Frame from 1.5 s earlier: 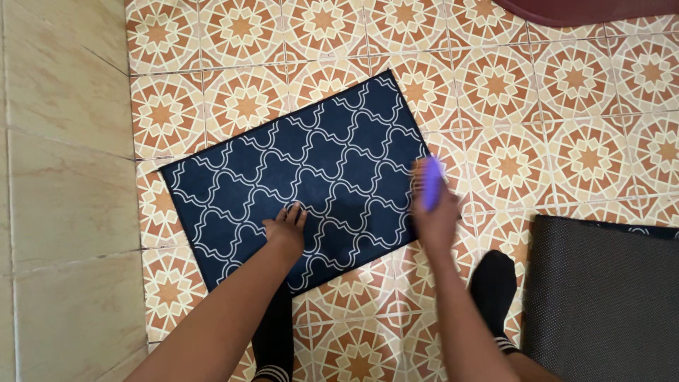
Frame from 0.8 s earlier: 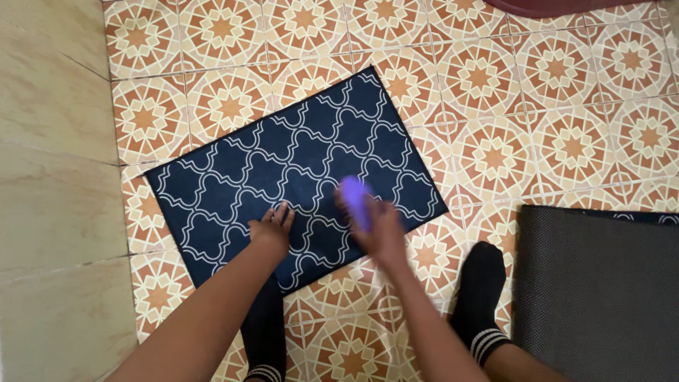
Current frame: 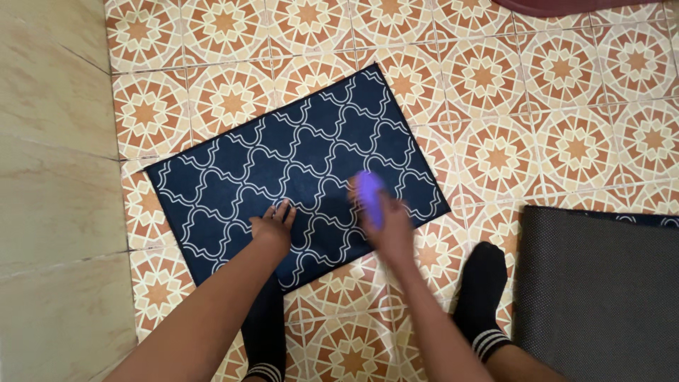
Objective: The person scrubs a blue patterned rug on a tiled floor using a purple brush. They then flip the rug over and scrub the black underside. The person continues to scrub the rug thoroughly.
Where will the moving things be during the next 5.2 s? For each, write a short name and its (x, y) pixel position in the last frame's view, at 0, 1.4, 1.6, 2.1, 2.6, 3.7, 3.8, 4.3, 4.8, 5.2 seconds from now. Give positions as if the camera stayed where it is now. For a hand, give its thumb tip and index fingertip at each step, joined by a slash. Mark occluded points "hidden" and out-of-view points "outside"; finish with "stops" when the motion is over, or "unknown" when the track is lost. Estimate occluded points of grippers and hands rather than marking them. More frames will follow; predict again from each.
purple scrub brush: (369, 198) (450, 101) (421, 123) (332, 235) (476, 148) (359, 203) (344, 217) (476, 154) (351, 195) (438, 150)
left hand: (279, 246)/(293, 208) (296, 232)/(298, 223) (295, 245)/(300, 230) (298, 270)/(308, 234) (298, 273)/(310, 232) (295, 234)/(303, 204) (293, 240)/(300, 204) (289, 245)/(301, 205) stops
right hand: (367, 217)/(380, 188) (445, 134)/(465, 82) (427, 162)/(437, 97) (338, 259)/(345, 220) (461, 164)/(492, 145) (356, 221)/(375, 189) (345, 237)/(358, 201) (460, 166)/(492, 151) (356, 216)/(363, 182) (427, 165)/(453, 146)

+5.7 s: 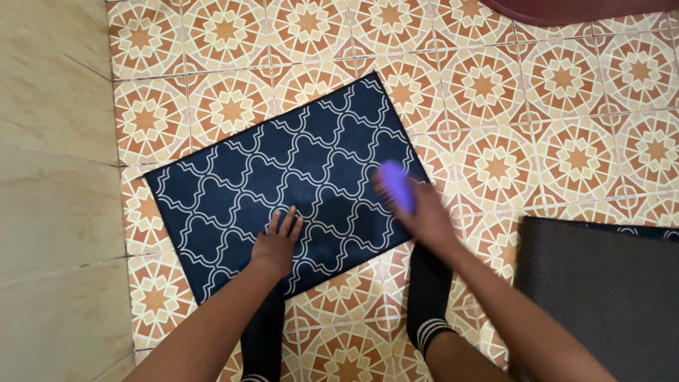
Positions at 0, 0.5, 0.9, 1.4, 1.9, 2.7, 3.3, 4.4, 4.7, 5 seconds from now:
purple scrub brush: (397, 187) (348, 205) (419, 151) (335, 232) (469, 168) (466, 166) (355, 219) (444, 166) (413, 178) (346, 219)
left hand: (285, 256)/(300, 217) (287, 256)/(299, 216) (282, 255)/(300, 217) (286, 255)/(299, 218) (330, 285)/(333, 236) (325, 261)/(324, 218) (309, 267)/(312, 217) (302, 272)/(312, 219) (289, 260)/(312, 219) (289, 256)/(312, 218)
right hand: (394, 208)/(406, 178) (348, 229)/(358, 192) (409, 167)/(433, 143) (339, 257)/(351, 215) (451, 183)/(480, 166) (449, 182)/(481, 163) (360, 246)/(373, 206) (433, 185)/(462, 173) (405, 201)/(422, 186) (348, 243)/(363, 211)

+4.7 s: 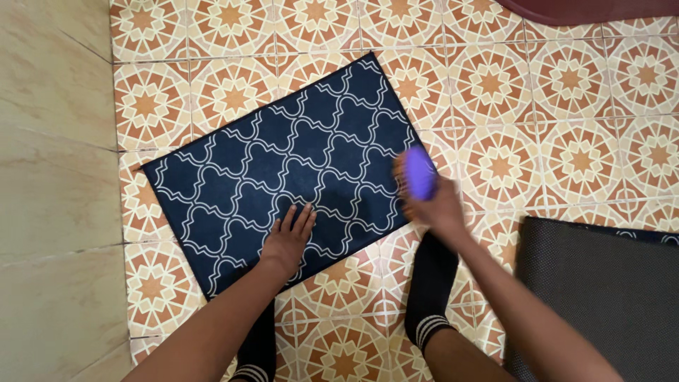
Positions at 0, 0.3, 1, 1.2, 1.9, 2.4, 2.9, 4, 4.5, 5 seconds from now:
purple scrub brush: (417, 174) (349, 213) (342, 209) (361, 197) (337, 219) (468, 159) (354, 208) (462, 164) (338, 219) (457, 162)
right hand: (408, 197)/(425, 183) (350, 237)/(365, 206) (344, 234)/(361, 199) (360, 221)/(374, 189) (336, 239)/(356, 200) (450, 175)/(484, 159) (355, 231)/(369, 192) (447, 177)/(481, 165) (340, 239)/(355, 198) (441, 177)/(473, 165)

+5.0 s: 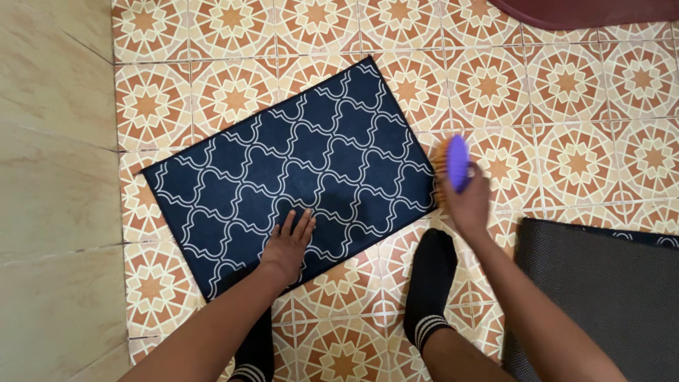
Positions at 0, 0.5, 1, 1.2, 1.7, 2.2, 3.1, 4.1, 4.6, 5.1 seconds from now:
purple scrub brush: (455, 163) (367, 197) (385, 184) (336, 221) (461, 161) (383, 190) (410, 175) (466, 158) (354, 207) (418, 170)
right hand: (439, 179)/(471, 167) (368, 216)/(379, 184) (381, 204)/(401, 168) (339, 245)/(346, 205) (443, 174)/(477, 161) (382, 212)/(396, 178) (404, 193)/(422, 165) (447, 170)/(476, 155) (358, 226)/(364, 192) (410, 189)/(432, 159)

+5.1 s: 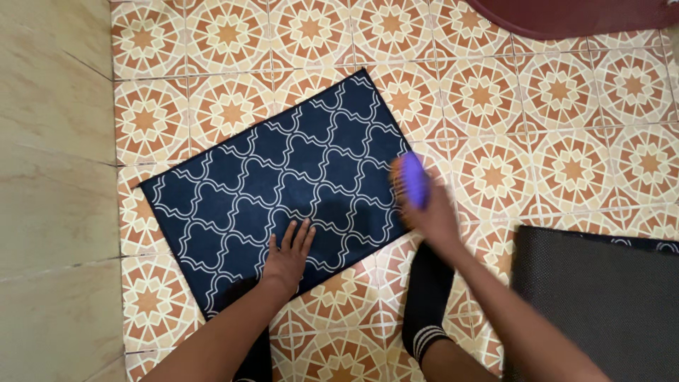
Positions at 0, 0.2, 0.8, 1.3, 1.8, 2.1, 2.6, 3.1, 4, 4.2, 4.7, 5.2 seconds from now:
purple scrub brush: (412, 181) (333, 226) (383, 194) (457, 177) (404, 184) (339, 286) (404, 160) (328, 285) (322, 298) (378, 184) (330, 283) (406, 153)
left hand: (286, 268)/(312, 228) (291, 266)/(311, 228) (288, 256)/(296, 214) (270, 243)/(287, 216) (269, 248)/(288, 215) (270, 252)/(289, 217) (275, 246)/(291, 217) (275, 251)/(291, 218) (276, 252)/(290, 217) (276, 250)/(291, 217) (280, 252)/(291, 217) (257, 257)/(266, 217)
right hand: (404, 200)/(426, 170) (339, 245)/(347, 208) (376, 214)/(396, 182) (444, 197)/(472, 168) (409, 207)/(420, 167) (358, 297)/(340, 267) (403, 185)/(422, 149) (347, 291)/(324, 266) (340, 301)/(311, 284) (384, 207)/(394, 169) (344, 284)/(330, 269) (401, 176)/(419, 141)

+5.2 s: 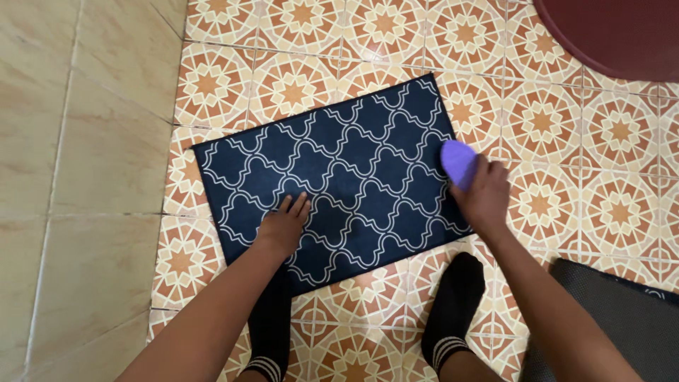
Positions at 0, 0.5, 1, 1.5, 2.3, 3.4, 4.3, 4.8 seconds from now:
purple scrub brush: (460, 166) (344, 285) (440, 166) (341, 320) (364, 252) (349, 291) (356, 254) (421, 174)
right hand: (451, 187)/(477, 156) (364, 286)/(342, 269) (432, 188)/(458, 154) (362, 315)/(330, 303) (386, 269)/(375, 237) (371, 293)/(349, 275) (372, 267)/(359, 236) (418, 199)/(440, 161)

